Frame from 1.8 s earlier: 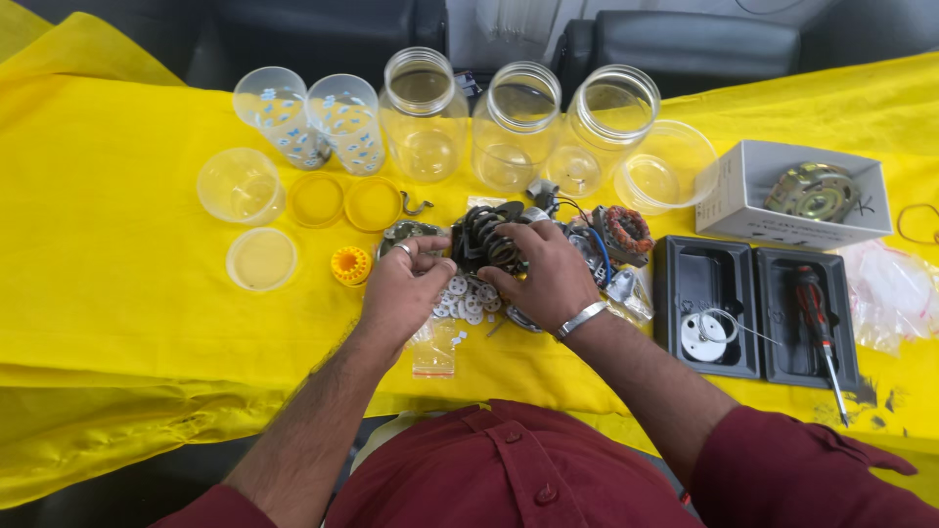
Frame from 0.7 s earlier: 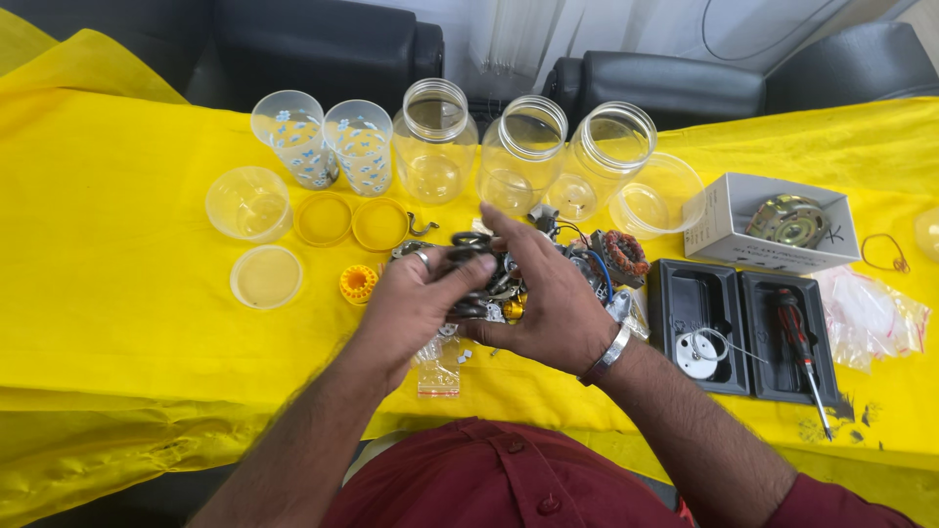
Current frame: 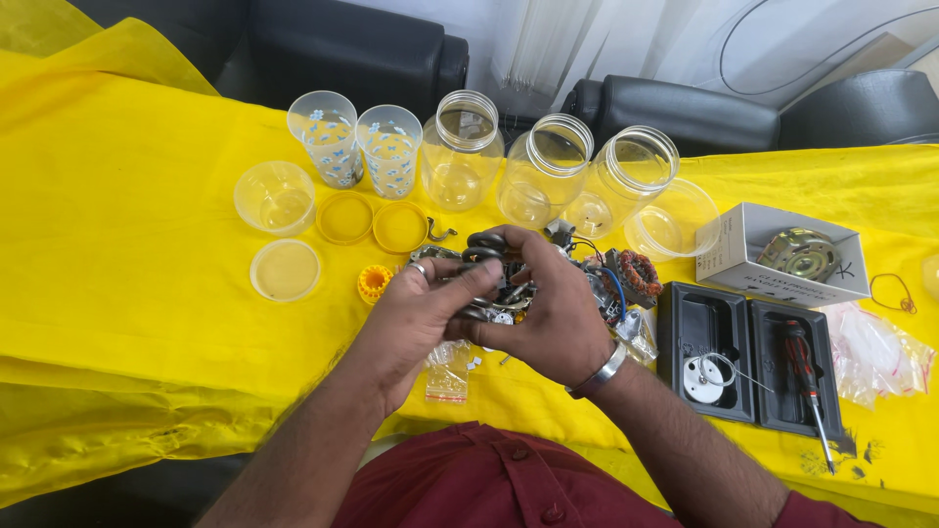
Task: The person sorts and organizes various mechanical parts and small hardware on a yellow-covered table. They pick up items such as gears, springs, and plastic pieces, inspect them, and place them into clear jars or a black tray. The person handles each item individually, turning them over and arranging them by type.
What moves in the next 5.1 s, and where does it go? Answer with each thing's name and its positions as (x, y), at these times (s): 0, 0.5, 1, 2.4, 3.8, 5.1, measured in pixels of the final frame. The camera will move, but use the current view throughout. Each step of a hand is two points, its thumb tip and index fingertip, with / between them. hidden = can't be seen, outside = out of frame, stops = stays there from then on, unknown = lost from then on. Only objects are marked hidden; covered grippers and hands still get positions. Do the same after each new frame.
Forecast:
black coil spring: (483, 274) (491, 281) (579, 298) hidden (738, 315) (738, 315)
metal motor rotor with shaft: (558, 252) (558, 252) (558, 252) (558, 252) (582, 248) (563, 246)
left hand: (484, 265)/(484, 269) (496, 272)/(482, 256) (568, 291)/(552, 277) (528, 292)/(521, 283) (537, 280)/(538, 276) (550, 251)/(557, 212)
right hand: (466, 329)/(496, 237) (467, 340)/(492, 242) (544, 328)/(566, 273) (667, 284)/(669, 277) (609, 244)/(603, 240) (609, 266)/(613, 219)

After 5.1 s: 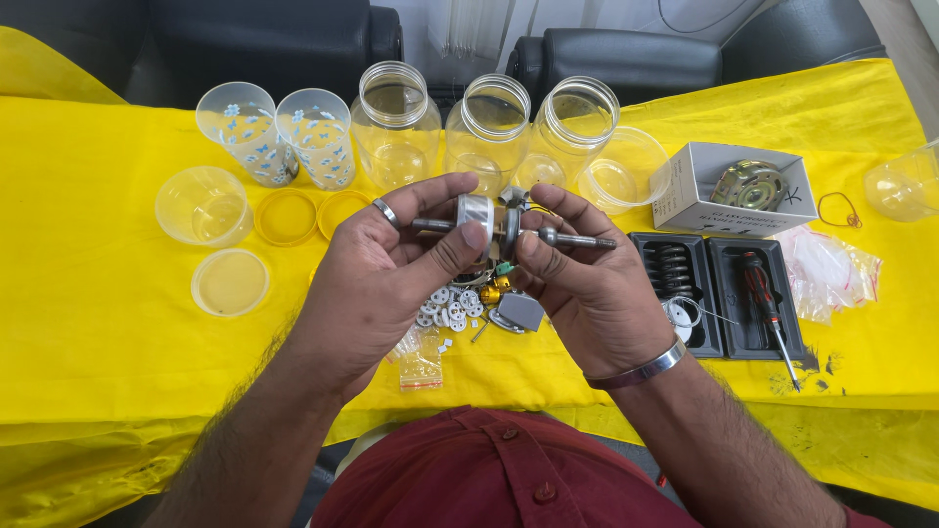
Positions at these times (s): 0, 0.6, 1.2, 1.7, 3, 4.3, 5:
metal motor rotor with shaft: (491, 227) (484, 232) (472, 226) (464, 220) (570, 227) (765, 274) (755, 279)
left hand: (470, 236)/(478, 193) (464, 227)/(446, 171) (442, 213)/(400, 164) (443, 209)/(390, 148) (556, 259)/(537, 227) (602, 279)/(587, 251) (542, 293)/(527, 271)
right hand: (539, 242)/(540, 193) (467, 287)/(485, 201) (485, 264)/(500, 210) (489, 284)/(496, 201) (612, 220)/(580, 220) (748, 275)/(778, 267) (702, 254)/(711, 258)

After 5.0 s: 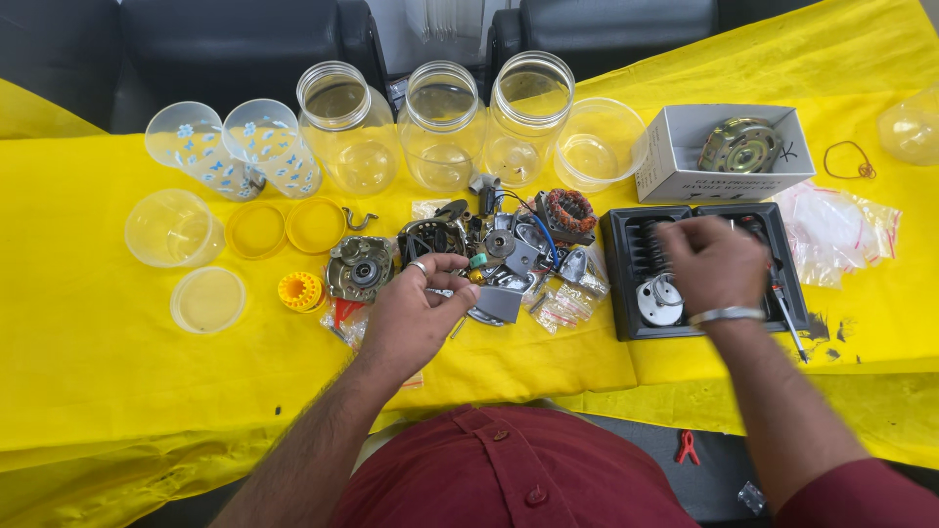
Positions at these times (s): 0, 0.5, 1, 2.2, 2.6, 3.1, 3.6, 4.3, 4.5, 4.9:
grey rectangular plastic piece: (499, 304) (491, 298) (462, 288) (332, 81) (377, 170) stops
left hand: (474, 291)/(464, 267) (422, 294)/(416, 276) (411, 280)/(429, 285) (276, 74)/(264, 62) (319, 125)/(311, 117) (321, 145)/(317, 130) (346, 286)/(342, 268) (376, 261)/(378, 255) (385, 262)/(402, 255) (386, 266)/(407, 267)
right hand: (663, 231)/(674, 234) (486, 312)/(506, 291) (450, 312)/(457, 283) (428, 252)/(431, 241) (438, 248)/(438, 239) (438, 257)/(441, 247) (394, 280)/(409, 248) (393, 277)/(416, 267) (410, 261)/(408, 259) (442, 260)/(428, 264)

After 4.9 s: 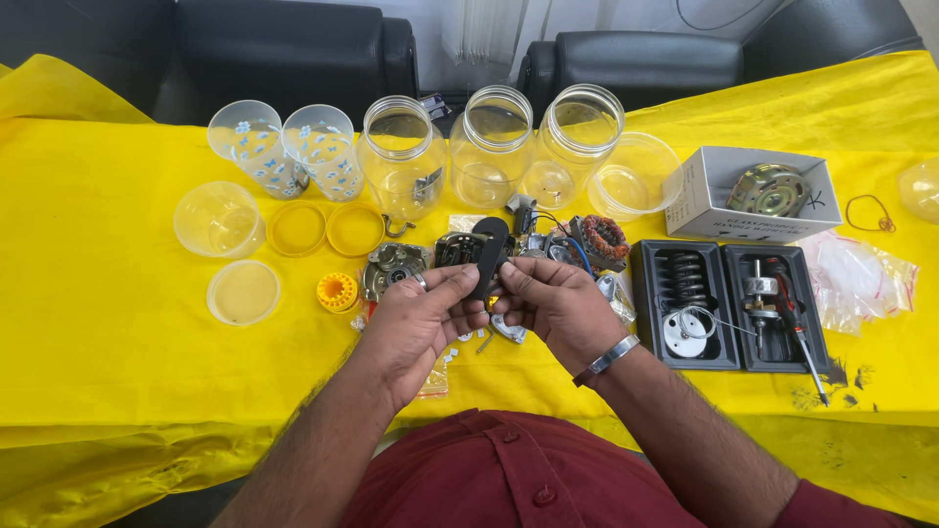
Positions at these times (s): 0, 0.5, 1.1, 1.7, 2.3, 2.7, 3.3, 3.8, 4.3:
black angular plastic piece: (489, 264) (484, 286) (491, 270) (665, 174) (626, 187) stops
black round plastic disc: hidden hidden hidden hidden hidden hidden (503, 261) (505, 273) (561, 244)
left hand: (467, 272)/(482, 274) (465, 284)/(468, 277) (462, 269)/(466, 261) (461, 274)/(462, 266) (469, 250)/(463, 235) (469, 248)/(463, 230) (496, 248)/(486, 236) (494, 256)/(496, 257) (498, 280)/(491, 270)
right hand: (514, 271)/(499, 273) (501, 270)/(494, 268) (514, 279)/(508, 267) (678, 188)/(685, 183) (620, 254)/(621, 247) (598, 258)/(609, 256) (534, 257)/(526, 256) (529, 286)/(525, 264) (585, 255)/(583, 256)

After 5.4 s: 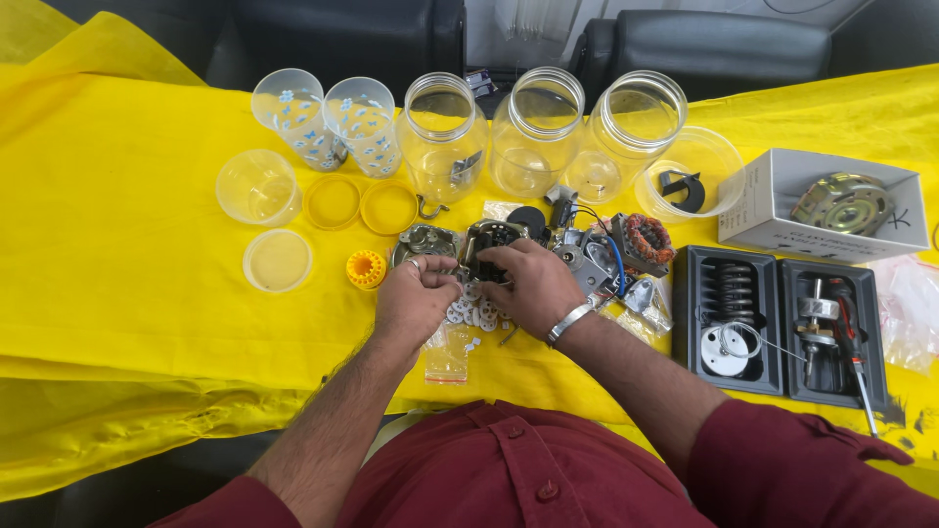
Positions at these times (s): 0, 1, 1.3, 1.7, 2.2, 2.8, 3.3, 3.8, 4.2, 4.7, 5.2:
black angular plastic piece: hidden (446, 279) (438, 286) (455, 275) (728, 192) (673, 171) stops
copper-wound stator with blue wire: (644, 242) (644, 242) (644, 242) (644, 242) (644, 242) (650, 237) (678, 243) (593, 254) (531, 261) (501, 249) (482, 212)
left hand: (459, 290)/(456, 268) (421, 289)/(430, 296) (403, 294)/(414, 297) (419, 288)/(421, 274) (466, 279)/(467, 264) (514, 288)/(511, 271) (547, 284)/(542, 268) (591, 252)/(601, 248) (524, 273)/(524, 235) (477, 243)/(494, 241) (446, 220)/(492, 233)
right hand: (484, 290)/(483, 260) (462, 286)/(463, 277) (447, 296)/(449, 288) (464, 284)/(463, 278) (732, 212)/(745, 208) (644, 272)/(669, 238) (679, 278)/(708, 251) (640, 286)/(619, 265) (633, 268)/(619, 246) (568, 254)/(544, 235) (549, 234)/(529, 210)

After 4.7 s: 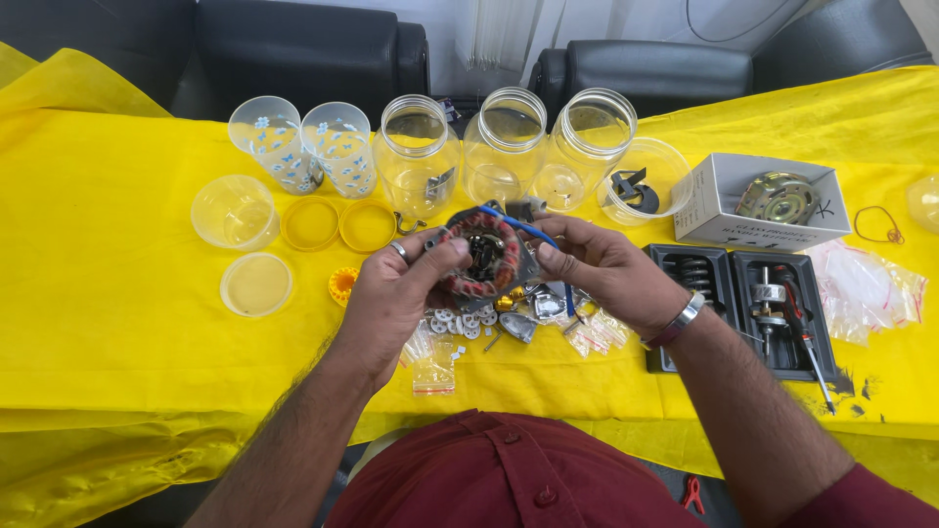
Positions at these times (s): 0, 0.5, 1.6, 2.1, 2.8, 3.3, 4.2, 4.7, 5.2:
copper-wound stator with blue wire: (478, 255) (458, 219) (465, 248) (458, 246) (482, 253) (512, 248) (481, 272) (386, 309) (370, 320)
left hand: (458, 247)/(473, 245) (424, 227)/(470, 237) (457, 255)/(491, 263) (446, 247)/(473, 262) (466, 253)/(478, 241) (499, 271)/(493, 242) (478, 285)/(476, 275) (403, 338)/(391, 298) (371, 325)/(378, 305)
right hand: (547, 253)/(521, 237) (527, 234)/(505, 212) (494, 226)/(495, 215) (497, 244)/(496, 234) (530, 270)/(523, 244) (537, 262)/(517, 257) (505, 290)/(490, 274) (421, 314)/(405, 299) (396, 302)/(388, 302)

